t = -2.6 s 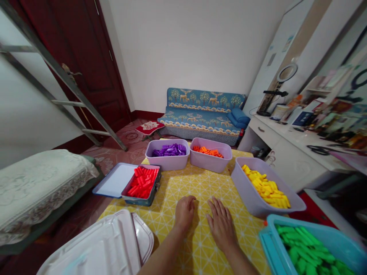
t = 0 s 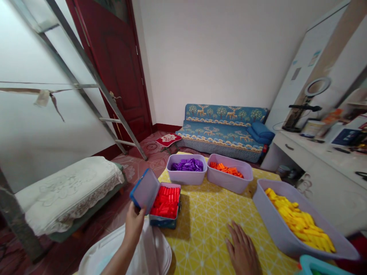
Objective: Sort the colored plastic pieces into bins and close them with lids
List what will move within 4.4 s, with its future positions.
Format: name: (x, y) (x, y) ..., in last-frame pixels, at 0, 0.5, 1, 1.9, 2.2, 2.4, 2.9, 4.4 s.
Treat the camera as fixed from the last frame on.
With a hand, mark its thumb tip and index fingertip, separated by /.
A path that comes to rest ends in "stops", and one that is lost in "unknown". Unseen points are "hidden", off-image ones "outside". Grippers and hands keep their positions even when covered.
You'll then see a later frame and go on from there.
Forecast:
blue patterned tin box with hinged lid: (164, 204) (171, 201) stops
translucent lid with teal handle: (118, 256) (118, 256) (118, 256) (118, 256) (118, 256) outside outside outside
left hand: (146, 203)/(142, 196) (173, 213)/(175, 209) (182, 210)/(175, 194) (167, 218)/(168, 206) (112, 240)/(110, 229) (99, 250)/(101, 238) (99, 249)/(102, 246) outside
right hand: (229, 239)/(228, 225) (229, 240)/(228, 226) (231, 239)/(229, 225) outside/(232, 268) outside/(224, 273) outside unknown

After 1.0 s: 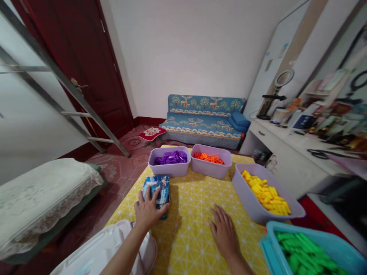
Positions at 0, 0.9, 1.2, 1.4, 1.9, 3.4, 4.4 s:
translucent lid with teal handle: (95, 256) (95, 256) (95, 256) outside outside outside outside
left hand: (166, 203)/(159, 189) (151, 214)/(152, 202) (88, 249)/(86, 238) (72, 263)/(75, 249) (73, 262)/(77, 258) (279, 249)/(273, 254) (255, 249)/(245, 246)
right hand: (214, 221)/(212, 209) (220, 266)/(214, 245) (212, 264)/(207, 251) outside unknown

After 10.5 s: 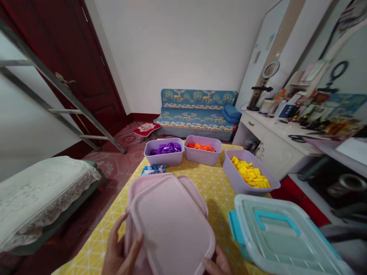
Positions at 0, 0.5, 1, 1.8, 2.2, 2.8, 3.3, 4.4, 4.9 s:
pale pink bin lid: (171, 227) (186, 221) (200, 216) (196, 214) (196, 216) (192, 215) (192, 218) (253, 167) (252, 168)
pale pink bin lid: (136, 222) (190, 240) (200, 225) stops
pale pink bin lid: (194, 196) (175, 197) (207, 186) stops
small yellow plastic piece: hidden (150, 224) (150, 225) (212, 205) hidden hidden hidden hidden hidden
left hand: (148, 224)/(137, 209) (175, 221)/(179, 208) (150, 234)/(160, 223) (197, 213)/(196, 202) (179, 212)/(179, 197) (171, 205)/(171, 194) (174, 204)/(173, 199) (194, 214)/(200, 207) (193, 214)/(200, 207)

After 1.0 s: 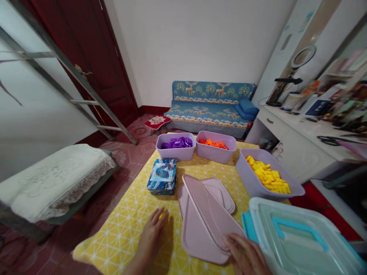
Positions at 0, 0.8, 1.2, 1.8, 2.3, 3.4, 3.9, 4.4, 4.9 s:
pale pink bin lid: (211, 215) (208, 214) (206, 214) (201, 212) (202, 215) (272, 170) (271, 172) (270, 173) (275, 172)
small yellow plastic piece: (161, 216) (226, 207) hidden hidden hidden hidden hidden hidden hidden
left hand: (161, 225)/(170, 216) (210, 213)/(208, 200) (189, 208)/(190, 193) (182, 201)/(182, 189) (185, 200)/(184, 194) (204, 211)/(210, 206) stops
right hand: (232, 251)/(219, 239) (226, 206)/(221, 202) (220, 210)/(219, 193) (194, 248)/(193, 238) (192, 253)/(189, 235) (296, 188)/(303, 186) unknown

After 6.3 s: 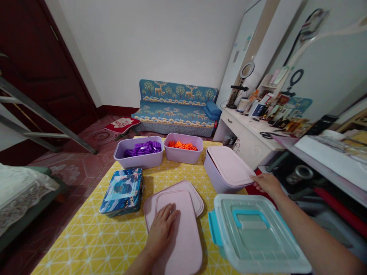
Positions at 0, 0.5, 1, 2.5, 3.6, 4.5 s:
pale pink bin lid: (180, 233) (180, 233) (180, 233) (180, 233) (180, 233) (175, 239)
right hand: (248, 177)/(253, 180) (249, 174)/(251, 175) (251, 174)/(253, 178) (217, 159)/(220, 151) (211, 159)/(213, 154) (190, 190)/(185, 180)

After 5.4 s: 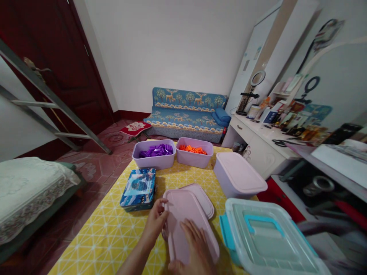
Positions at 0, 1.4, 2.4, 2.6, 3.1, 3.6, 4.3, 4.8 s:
pale pink bin lid: (190, 228) (198, 148) stops
left hand: (169, 211)/(167, 202) (178, 222)/(179, 209) stops
right hand: (173, 267)/(180, 224) (212, 140)/(213, 141) (215, 152)/(213, 151) (213, 150)/(211, 150) (212, 147)/(209, 144) (213, 144)/(211, 141) (183, 150)/(185, 143) (188, 149)/(194, 140)

